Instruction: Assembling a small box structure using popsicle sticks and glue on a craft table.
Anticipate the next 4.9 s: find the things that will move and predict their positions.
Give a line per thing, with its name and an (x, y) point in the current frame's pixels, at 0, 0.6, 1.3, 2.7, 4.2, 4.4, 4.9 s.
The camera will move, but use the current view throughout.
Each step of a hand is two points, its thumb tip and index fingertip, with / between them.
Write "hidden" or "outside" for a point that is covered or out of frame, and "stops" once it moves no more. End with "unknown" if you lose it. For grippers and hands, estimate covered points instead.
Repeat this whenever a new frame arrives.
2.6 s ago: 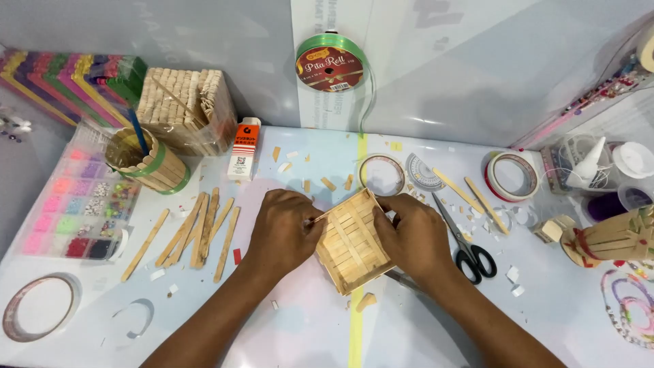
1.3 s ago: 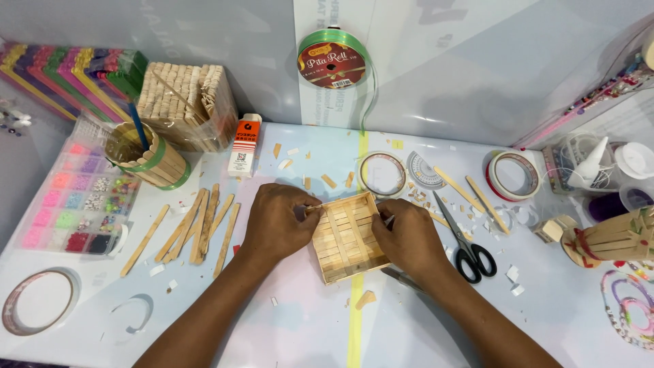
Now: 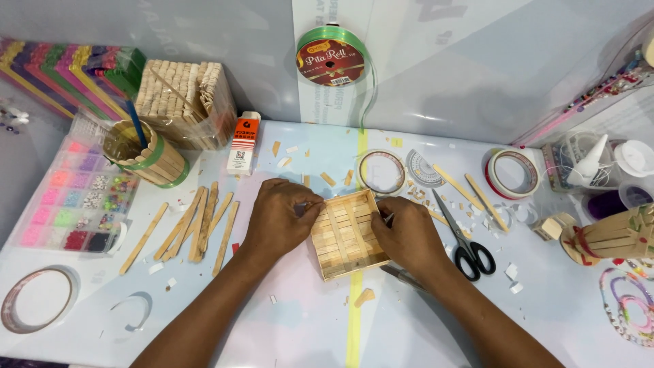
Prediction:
popsicle stick box: (348, 235) (349, 234) (367, 221) (331, 194) (330, 190) (331, 189) (323, 191)
left hand: (316, 207)/(321, 201) (316, 211)/(320, 200) (331, 282)/(325, 159) (357, 236)/(303, 173) (354, 232)/(306, 178) (352, 231)/(308, 177) (351, 241)/(258, 181)
right hand: (377, 218)/(377, 214) (377, 217)/(378, 213) (385, 180)/(375, 179) (348, 239)/(345, 233) (344, 237)/(343, 232) (346, 236)/(350, 244) (399, 189)/(407, 168)

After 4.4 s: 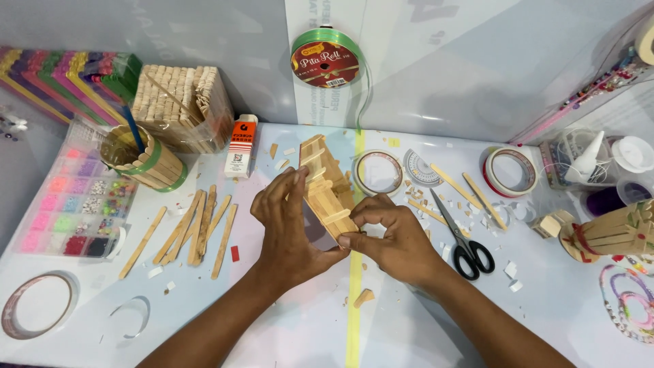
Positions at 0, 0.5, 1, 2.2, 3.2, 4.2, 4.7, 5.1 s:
popsicle stick box: (326, 190) (318, 192) (347, 195) (338, 204) (335, 205) (311, 188) (287, 161) (298, 173)
left hand: (348, 231)/(303, 178) (347, 242)/(252, 184) (359, 248)/(285, 194) (338, 218)/(336, 227) (319, 215)/(331, 229) (311, 212)/(311, 198) (309, 200)/(293, 166) (303, 221)/(291, 187)
right hand: (342, 236)/(346, 244) (395, 188)/(402, 168) (396, 207)/(383, 186) (377, 240)/(394, 208) (369, 243)/(389, 213) (397, 183)/(397, 171) (440, 216)/(438, 215) (434, 217)/(435, 210)

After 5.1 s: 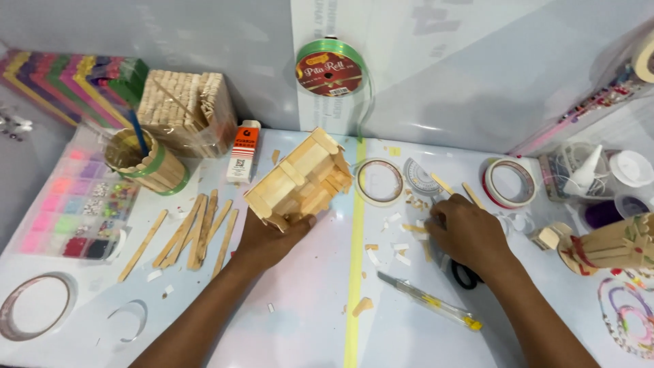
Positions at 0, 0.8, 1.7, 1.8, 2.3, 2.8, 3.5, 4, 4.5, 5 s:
popsicle stick box: (299, 181) (296, 179) (316, 192) (315, 193) (320, 190) (292, 175) (297, 178) (331, 176) (247, 145) (239, 150)
thin wooden popsicle stick: (418, 229) (410, 228) (348, 209) (350, 211) (348, 208) (398, 227) stops
pale wooden popsicle stick: (443, 185) (443, 185) (443, 185) (443, 185) (443, 185) (444, 185) (440, 180) (375, 213) (398, 222) (398, 222)
wooden popsicle stick: (225, 243) (225, 243) (225, 243) (225, 243) (225, 243) (225, 243) (225, 243) (225, 243) (243, 245) (258, 247)
left hand: (303, 229)/(291, 195) (306, 232)/(295, 188) (317, 227)/(313, 187) (315, 228)/(309, 182) (312, 224)/(311, 180) (306, 216)/(288, 188) (310, 219)/(297, 186) (320, 213)/(308, 176) (256, 194)/(241, 155) (254, 190)/(229, 150)
right hand: (434, 228)/(435, 221) (432, 236)/(427, 235) (362, 221)/(359, 218) (360, 219)/(359, 216) (359, 218)/(357, 216) (452, 192)/(455, 183) (442, 178)/(440, 178) (393, 215)/(387, 207) (246, 237)/(241, 234) (272, 237)/(271, 231)

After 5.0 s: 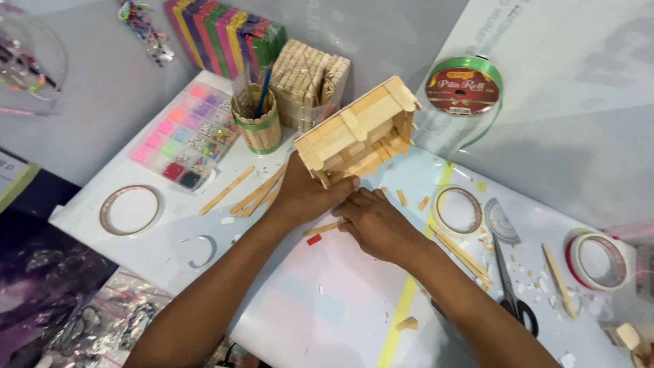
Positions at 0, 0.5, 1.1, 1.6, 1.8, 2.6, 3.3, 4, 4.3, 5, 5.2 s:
popsicle stick box: (357, 133) (364, 145) (410, 212) (406, 220) stops
wooden popsicle stick: (325, 228) (373, 238) (428, 237) (422, 240) (421, 239) (419, 234) hidden hidden hidden hidden hidden
left hand: (359, 175)/(344, 131) (359, 187)/(356, 153) (385, 241)/(393, 207) (385, 240)/(399, 215) (384, 240)/(392, 219) (387, 241)/(389, 222) (385, 243)/(389, 229) stops
right hand: (340, 224)/(339, 218) (392, 240)/(390, 243) (438, 255)/(436, 252) (426, 256)/(426, 256) (426, 255)/(425, 258) (423, 247)/(422, 250) (420, 242)/(417, 242) stops

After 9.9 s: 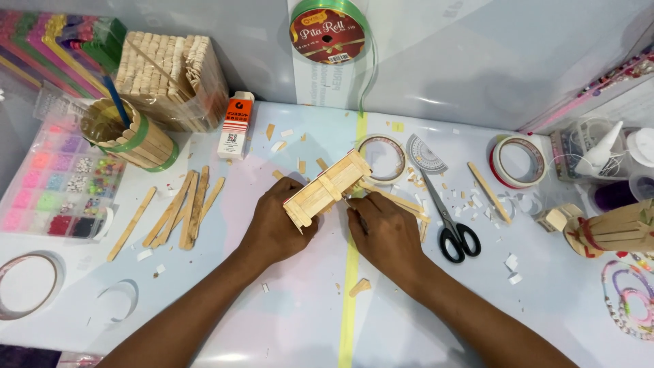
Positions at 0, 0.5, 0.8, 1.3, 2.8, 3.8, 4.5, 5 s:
popsicle stick box: (327, 189) (326, 188) (321, 182) (316, 175) (292, 158) (316, 197) (332, 177) (333, 178)
wooden popsicle stick: (345, 199) (346, 198) (349, 197) (400, 184) (347, 191) (339, 206) (331, 205) (320, 214)
left hand: (314, 219)/(314, 203) (315, 216)/(313, 199) (315, 215)/(306, 191) (305, 216)/(301, 195) (293, 198)/(268, 146) (303, 232)/(273, 137) (294, 215)/(274, 128) (301, 227)/(296, 148)
right hand: (352, 210)/(352, 205) (353, 207)/(350, 205) (365, 212)/(354, 206) (416, 199)/(405, 193) (329, 194)/(327, 201) (352, 217)/(351, 214) (344, 220)/(344, 215) (329, 226)/(325, 219)

